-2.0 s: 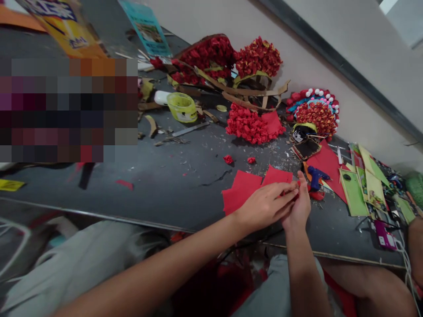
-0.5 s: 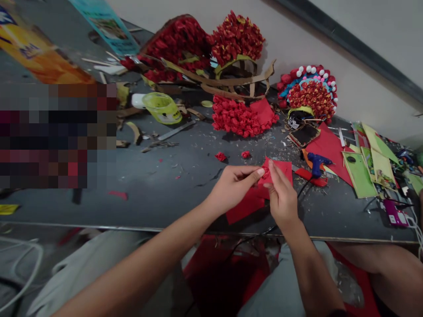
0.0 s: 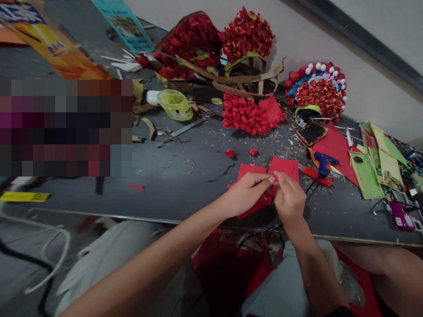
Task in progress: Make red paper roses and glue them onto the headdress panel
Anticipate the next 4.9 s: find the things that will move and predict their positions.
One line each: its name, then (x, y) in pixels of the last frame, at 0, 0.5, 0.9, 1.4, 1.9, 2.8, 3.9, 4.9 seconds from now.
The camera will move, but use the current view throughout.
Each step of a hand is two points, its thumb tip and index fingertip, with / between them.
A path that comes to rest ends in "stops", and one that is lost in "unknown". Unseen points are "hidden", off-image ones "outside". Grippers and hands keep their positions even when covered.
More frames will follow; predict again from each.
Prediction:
red paper piece (rose): (274, 180) (272, 180) (242, 149) (237, 158) stops
red paper piece (rose): (285, 169) (285, 169) (280, 173) (289, 180) (285, 188) (288, 192) (276, 187) (275, 187)
left hand: (280, 181)/(273, 195) (283, 180)/(277, 191) (245, 151)/(247, 138) (275, 183)/(283, 180) (276, 189)/(283, 187) (288, 197)/(294, 189) (280, 184)/(280, 191) (287, 183)/(273, 200)
right hand: (285, 183)/(271, 173) (279, 182)/(266, 166) (276, 182)/(276, 173) (295, 174)/(287, 177) (301, 164)/(290, 175) (298, 175)/(290, 167) (283, 183)/(269, 178) (279, 186)/(264, 181)

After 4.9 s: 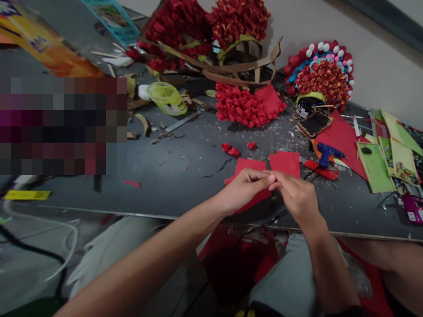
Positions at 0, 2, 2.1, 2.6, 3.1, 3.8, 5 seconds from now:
red paper piece (rose): (273, 182) (243, 151) stops
red paper piece (rose): (249, 195) (252, 186) (251, 186) (270, 161) (290, 188) (278, 187) (271, 177)
left hand: (284, 177)/(271, 195) (250, 185)/(249, 167) (246, 180)/(247, 170) (271, 172)/(286, 170) (278, 188)/(289, 190) (282, 183)/(284, 180) (272, 177)/(274, 180)
right hand: (278, 181)/(262, 176) (385, 249)/(382, 245) (383, 246)/(381, 239) (270, 158)/(273, 144) (321, 158)/(311, 185) (285, 178)/(275, 169) (274, 173)/(263, 171)

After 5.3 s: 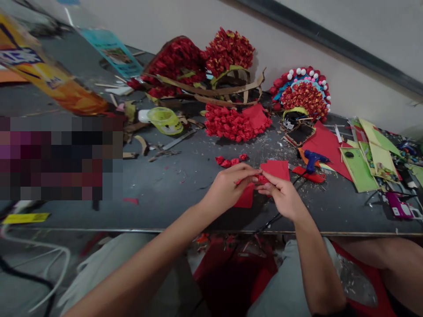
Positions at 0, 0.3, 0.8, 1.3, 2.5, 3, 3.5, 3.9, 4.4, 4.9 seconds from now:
red paper piece (rose): (261, 179) (262, 181) (261, 180) (260, 198) (222, 150) (238, 148) stops
red paper piece (rose): (276, 170) (276, 170) (276, 170) (276, 170) (273, 174) (264, 182) (270, 189) (277, 197) (272, 189) (277, 195)
left hand: (255, 177)/(264, 176) (255, 178)/(261, 183) (267, 185)/(272, 181) (271, 195)/(268, 204) (222, 152)/(228, 146) (251, 178)/(261, 177) (255, 185)/(266, 184) (255, 186)/(266, 189) (255, 185)/(267, 185) (272, 199)/(278, 188)
right hand: (262, 181)/(255, 172) (269, 180)/(260, 179) (273, 178)/(260, 176) (267, 197)/(254, 189) (269, 185)/(265, 176) (275, 174)/(265, 173) (275, 168)/(271, 171) (300, 165)/(286, 187) (273, 178)/(277, 163) (285, 173)/(277, 171)

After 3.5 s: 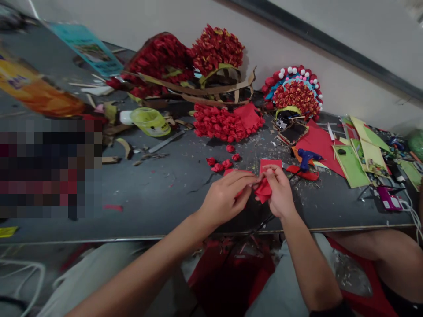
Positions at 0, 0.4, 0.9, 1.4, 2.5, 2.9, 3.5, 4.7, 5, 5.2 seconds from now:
red paper piece (rose): (264, 188) (272, 196) (266, 188) (271, 194) (256, 182) (258, 183) (254, 185) (255, 188) (256, 182) (228, 150)
left hand: (248, 185)/(260, 183) (248, 187)/(259, 189) (248, 185)/(260, 185) (266, 199)/(272, 188) (245, 182)/(257, 183) (258, 190)/(263, 178) (249, 185)/(257, 183) (250, 186)/(256, 185) (244, 175)/(254, 178) (221, 155)/(233, 150)
right hand: (268, 167)/(265, 170) (293, 163)/(280, 186) (266, 178)/(270, 162) (278, 172)/(270, 170) (253, 183)/(245, 180) (256, 177)/(252, 186) (256, 186)/(248, 198) (253, 179)/(252, 199) (255, 177)/(252, 198) (267, 179)/(264, 170)

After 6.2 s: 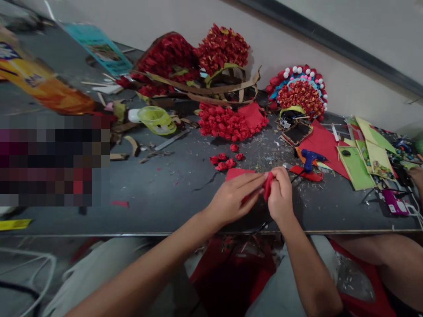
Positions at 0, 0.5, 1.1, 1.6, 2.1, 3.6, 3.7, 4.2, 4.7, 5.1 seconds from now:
red paper piece (rose): (268, 185) (278, 183) (272, 191) (271, 193) (267, 198) (249, 185) (248, 184) (256, 187) (240, 161) (217, 150)
left hand: (258, 191)/(272, 179) (258, 201)/(271, 199) (264, 194)/(273, 182) (270, 198)/(276, 183) (267, 209)/(275, 197) (260, 183)/(263, 189) (261, 183)/(265, 188) (262, 180)/(257, 196) (243, 163)/(246, 165) (224, 153)/(223, 143)
right hand: (274, 180)/(266, 183) (281, 164)/(274, 169) (273, 174)/(280, 158) (275, 181)/(269, 168) (276, 171)/(250, 172) (255, 190)/(249, 166) (253, 192)/(246, 168) (262, 187)/(250, 172) (243, 191)/(253, 164) (248, 188)/(240, 185)

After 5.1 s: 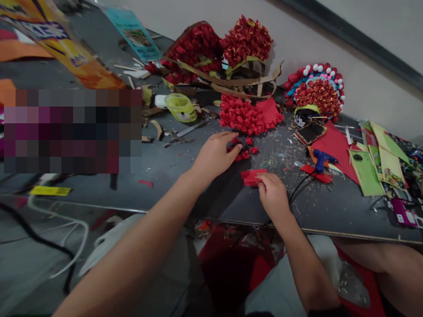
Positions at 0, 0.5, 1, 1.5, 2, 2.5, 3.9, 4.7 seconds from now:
red paper piece (rose): (253, 177) (289, 185) (289, 175) (291, 195) (290, 195) (285, 192) (267, 174) (266, 175)
left hand: (240, 145)/(240, 135) (280, 191)/(284, 189) (283, 198)/(286, 196) (283, 199)/(283, 200) (281, 197)/(282, 197) (280, 195)/(291, 184) (273, 174)/(266, 187) (279, 179)/(274, 189)
right hand: (260, 182)/(252, 178) (297, 171)/(294, 187) (299, 165)/(297, 159) (317, 168)/(300, 186) (304, 169)/(298, 176) (291, 176)/(305, 162) (270, 180)/(266, 167) (272, 183)/(266, 166)

